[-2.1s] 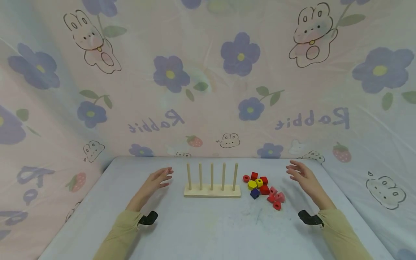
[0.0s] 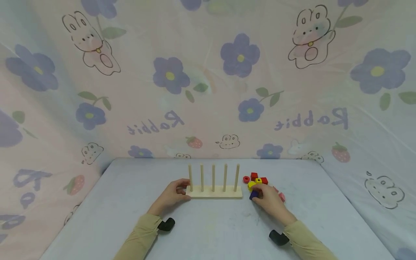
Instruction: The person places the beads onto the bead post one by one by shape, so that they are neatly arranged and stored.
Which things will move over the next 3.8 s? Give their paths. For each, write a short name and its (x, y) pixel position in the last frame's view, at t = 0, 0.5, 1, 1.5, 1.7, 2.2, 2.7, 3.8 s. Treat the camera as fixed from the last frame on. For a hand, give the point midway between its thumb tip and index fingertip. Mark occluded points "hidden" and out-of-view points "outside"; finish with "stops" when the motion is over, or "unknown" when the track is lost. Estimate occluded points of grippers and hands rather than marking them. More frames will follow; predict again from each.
dark purple cube bead: (254, 195) (245, 167) (215, 157) (196, 160) (195, 162) (195, 172) (195, 185) (196, 188)
right hand: (254, 194) (246, 168) (217, 159) (198, 161) (196, 162) (197, 172) (199, 185) (221, 196)

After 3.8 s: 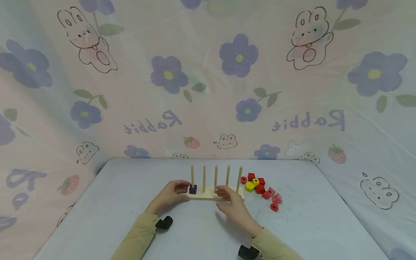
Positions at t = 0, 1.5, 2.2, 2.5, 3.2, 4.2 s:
red cube bead: (261, 181) (261, 181) (262, 180) (263, 180) (256, 150) (202, 155)
right hand: (218, 197) (263, 178) (265, 179) (267, 179) (261, 149) (206, 155)

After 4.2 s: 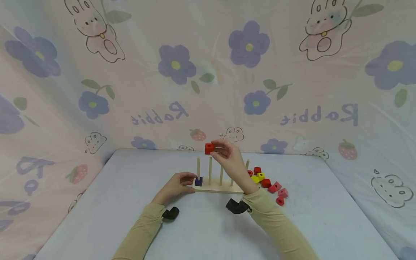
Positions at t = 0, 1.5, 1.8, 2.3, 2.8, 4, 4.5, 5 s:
red cube bead: (209, 149) (199, 173) (199, 176) stops
right hand: (213, 149) (202, 171) (203, 175) (205, 180) (213, 187) (262, 169) (259, 167) (258, 170)

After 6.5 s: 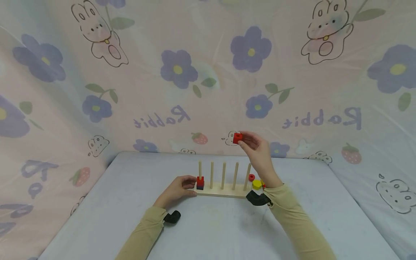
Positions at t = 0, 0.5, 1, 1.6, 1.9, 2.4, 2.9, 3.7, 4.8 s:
red cube bead: (238, 138) (213, 147) (200, 156) (200, 164) (200, 169) (200, 176) stops
right hand: (242, 138) (217, 147) (204, 156) (202, 163) (204, 168) (204, 175) (206, 178) (232, 195) (290, 190)

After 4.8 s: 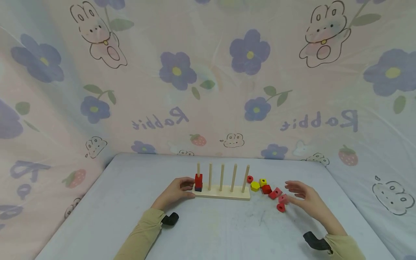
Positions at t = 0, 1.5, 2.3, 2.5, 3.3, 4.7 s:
pink trapezoid bead: (283, 199) (287, 187) (258, 152) (243, 150) (210, 161) (210, 184)
right hand: (288, 191) (288, 189) (260, 153) (245, 151) (212, 161) (213, 184)

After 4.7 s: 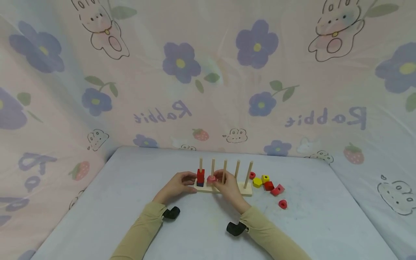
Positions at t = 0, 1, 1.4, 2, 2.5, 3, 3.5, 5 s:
pink trapezoid bead: (280, 188) (280, 188) (280, 188) (280, 188) (280, 188) (281, 188) (280, 188) (276, 156)
right hand: (215, 179) (230, 188) (257, 186) (288, 177) (288, 188) (284, 189) (282, 190) (277, 157)

